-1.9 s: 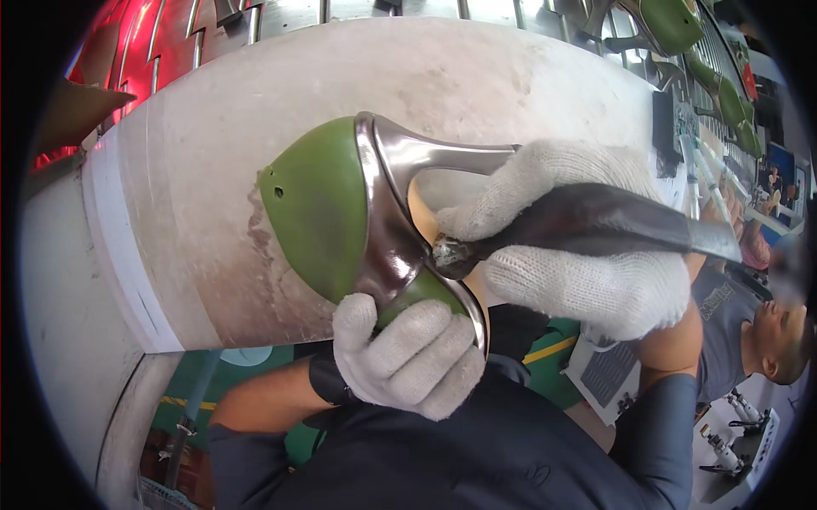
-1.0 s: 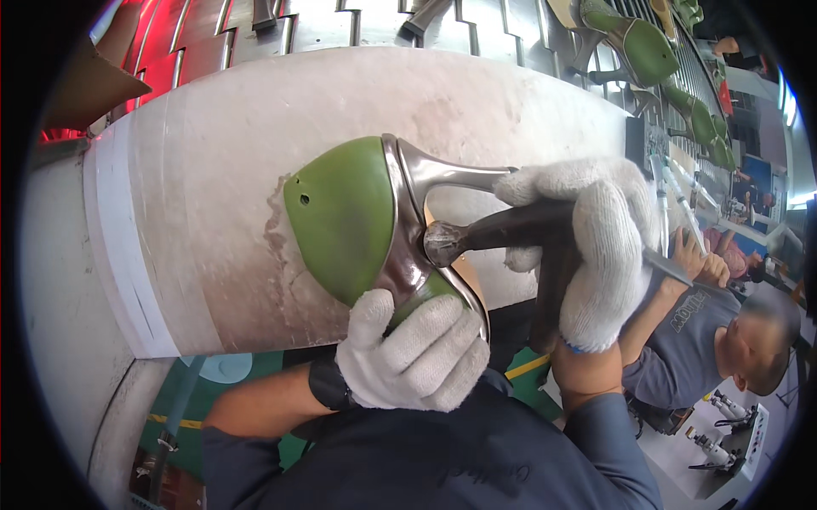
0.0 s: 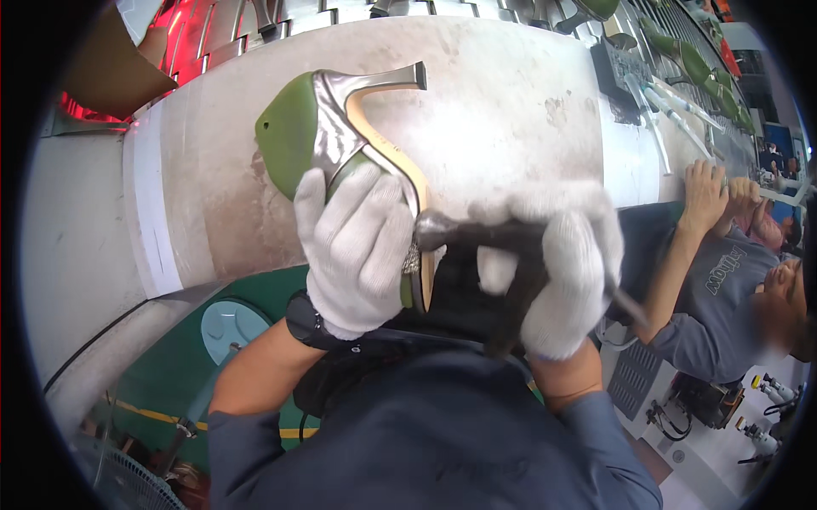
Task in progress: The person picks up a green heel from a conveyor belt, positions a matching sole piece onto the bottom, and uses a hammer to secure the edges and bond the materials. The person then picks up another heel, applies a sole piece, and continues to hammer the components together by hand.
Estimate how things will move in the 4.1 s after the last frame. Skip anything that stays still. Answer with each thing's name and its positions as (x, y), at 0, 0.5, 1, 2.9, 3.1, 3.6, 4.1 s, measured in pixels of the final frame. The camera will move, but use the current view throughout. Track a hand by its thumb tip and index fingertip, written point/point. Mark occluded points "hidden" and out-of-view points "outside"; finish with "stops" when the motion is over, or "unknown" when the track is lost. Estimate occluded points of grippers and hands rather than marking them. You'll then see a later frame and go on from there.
green high-heel shoe with metallic trim and attached tan sole: (351, 159) (272, 140) outside outside stops
dark metal cobbler's hammer: (517, 245) (547, 116) stops
green lasted shoe upper with jeweled strap: hidden outside outside outside outside (179, 156) (224, 97)
tan sole piece with metallic heel: hidden (633, 28) (633, 28) hidden outside (402, 81) (399, 59)
left hand: (421, 228)/(408, 179) (143, 221)/(188, 140) (392, 133)/(393, 105) (439, 130)/(440, 72) (414, 94)/outside (198, 188)/(176, 102) (151, 76)/(235, 24)
right hand: (551, 220)/(517, 208) (511, 194)/(500, 123) outside unknown

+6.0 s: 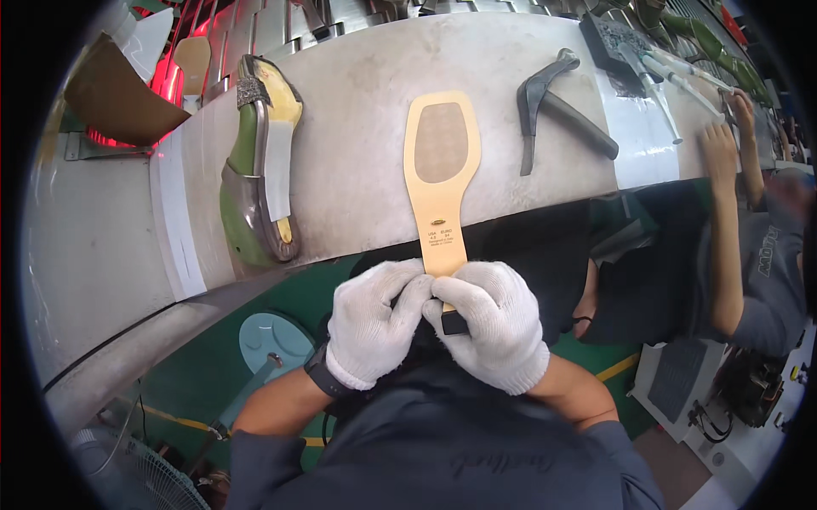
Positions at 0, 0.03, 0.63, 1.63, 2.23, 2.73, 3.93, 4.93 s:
green lasted shoe upper with jeweled strap: (262, 159) (262, 159) (262, 159) (259, 153) (232, 197) (263, 203) (272, 115) (225, 203)
tan sole piece with metallic heel: (440, 198) (441, 197) (447, 212) (529, 189) (354, 276) (341, 274) (363, 236) (348, 168)
left hand: (419, 274)/(425, 265) (423, 272)/(427, 265) (437, 275)/(434, 288) (193, 151)/(252, 21) (205, 268)/(336, 52) (364, 433)/(337, 72) (229, 136)/(337, 32) (165, 13)/outside
right hand: (437, 305)/(441, 281) (437, 306)/(441, 282) (452, 279)/(454, 287) (526, 182)/(490, 195) (365, 310)/(364, 310) (356, 326)/(351, 319) (374, 258)/(359, 265) (372, 196)/(353, 187)

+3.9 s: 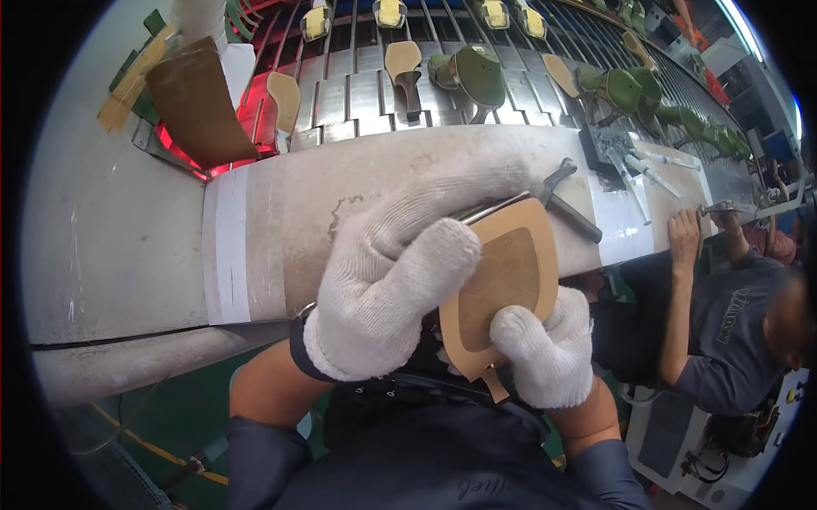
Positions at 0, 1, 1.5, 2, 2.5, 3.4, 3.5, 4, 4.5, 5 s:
green lasted shoe upper with jeweled strap: (475, 217) (441, 259) (469, 229) (412, 276) (409, 259) (435, 213) (434, 212) (426, 206) (413, 204) (409, 203)
tan sole piece with metallic heel: (498, 291) (496, 253) (526, 230) (394, 326) (371, 316) (428, 278) (430, 276) (406, 248) (422, 244) (434, 249)
left hand: (464, 224)/(499, 172) (432, 112)/(510, 113) (503, 199)/(524, 113) (337, 276)/(374, 207) (333, 281)/(343, 250) (405, 280)/(414, 252) (407, 278)/(416, 252) (399, 249)/(349, 180) (386, 254)/(375, 223) (405, 263)/(416, 244)
right hand: (486, 306)/(462, 313) (496, 270)/(466, 261) (522, 242)/(493, 234) (430, 361)/(438, 348) (402, 329)/(429, 320) (450, 284)/(444, 256) (450, 284)/(443, 253) (441, 261)/(450, 238) (495, 260)/(504, 235) (457, 239)/(450, 196)

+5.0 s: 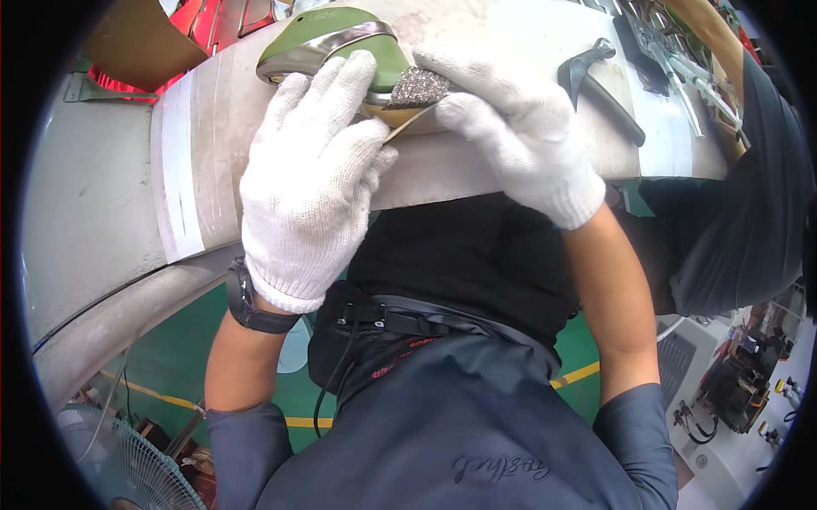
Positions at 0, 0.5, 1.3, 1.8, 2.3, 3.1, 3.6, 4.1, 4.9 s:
green lasted shoe upper with jeweled strap: (364, 61) (369, 60) (377, 59) (390, 38) (432, 105) (439, 127) (425, 137) (416, 124) (418, 121)
tan sole piece with metallic heel: (406, 125) (411, 119) (395, 118) (395, 112) (481, 83) (486, 93) (470, 136) (451, 140) (447, 142)
left hand: (365, 148)/(376, 118) (362, 139)/(361, 117) (354, 120)/(349, 97) (343, 63)/(347, 43) outside outside (476, 67)/(482, 17) outside/(470, 24) outside/(472, 28)
right hand: (440, 110)/(427, 50) (442, 92)/(425, 57) (422, 95)/(428, 56) (415, 75)/(438, 42) (477, 158)/(506, 73) (471, 156)/(478, 96) (478, 129)/(489, 18) (515, 171)/(458, 77) (491, 146)/(437, 63)

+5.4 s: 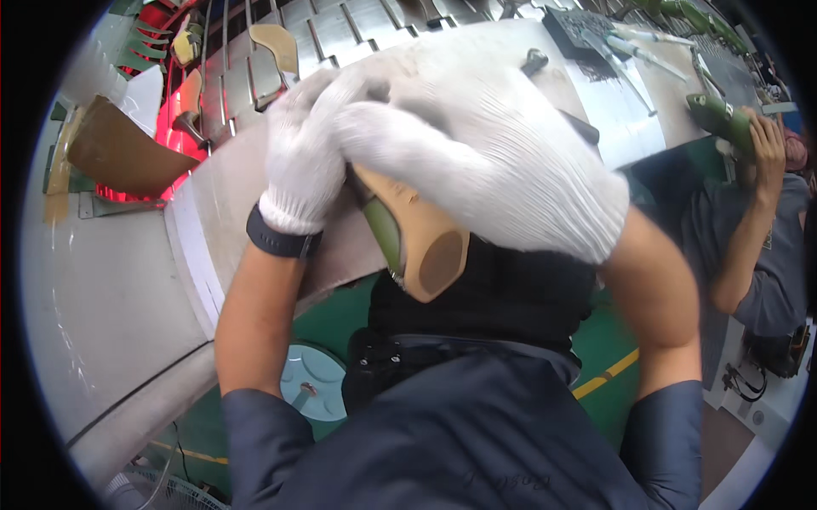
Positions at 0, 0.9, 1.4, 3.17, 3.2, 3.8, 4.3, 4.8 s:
green lasted shoe upper with jeweled strap: (380, 223) (407, 208) (413, 208) (378, 188) (375, 187) (364, 197) (374, 203) (402, 172)
tan sole piece with metallic heel: (419, 223) (452, 193) (455, 194) (397, 224) (395, 224) (388, 233) (393, 232) (429, 205)
left hand: (353, 74)/(375, 85) (410, 116)/(418, 76) (435, 155)/(412, 75) (396, 258)/(337, 203) (396, 259)/(337, 203) (405, 274)/(346, 206) (426, 272)/(358, 211) (417, 231)/(374, 172)
right hand: (385, 136)/(395, 101) (440, 164)/(455, 149) (429, 142)/(426, 128) (420, 192)/(398, 142) (415, 195)/(397, 146) (402, 252)/(371, 166) (394, 260)/(382, 175) (498, 135)/(491, 60)

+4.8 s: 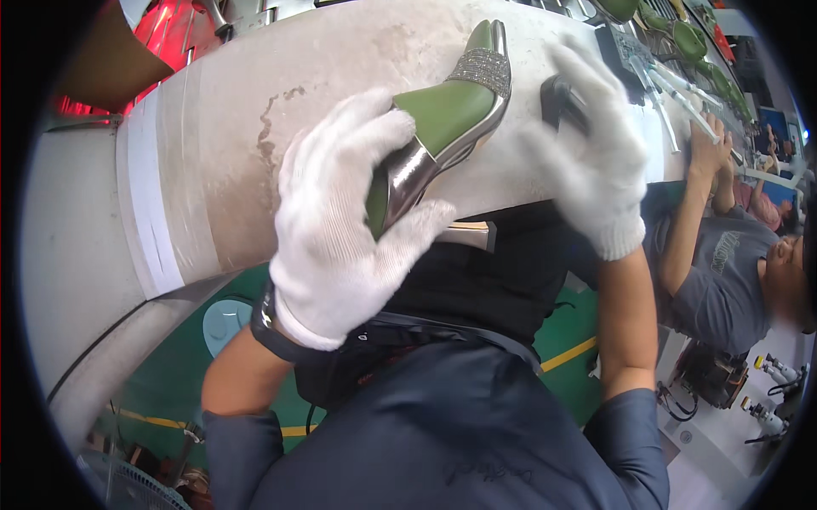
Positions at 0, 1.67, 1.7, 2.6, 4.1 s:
dark metal cobbler's hammer: (562, 105) (538, 234) (548, 220) (552, 207) (664, 207)
green lasted shoe upper with jeweled strap: (434, 127) (445, 110) (437, 114) (441, 111) (502, 60)
tan sole piece with metallic heel: (457, 172) (460, 155) (450, 163) (465, 129) (544, 77)
left hand: (431, 198)/(403, 119) (419, 179)/(427, 72) (412, 177)/(424, 73) (449, 180)/(443, 54) (557, 115)/outside
right hand: (532, 118)/(557, 46) (466, 242)/(477, 178) (476, 237)/(489, 167) (482, 216)/(463, 165) (619, 174)/(614, 127)

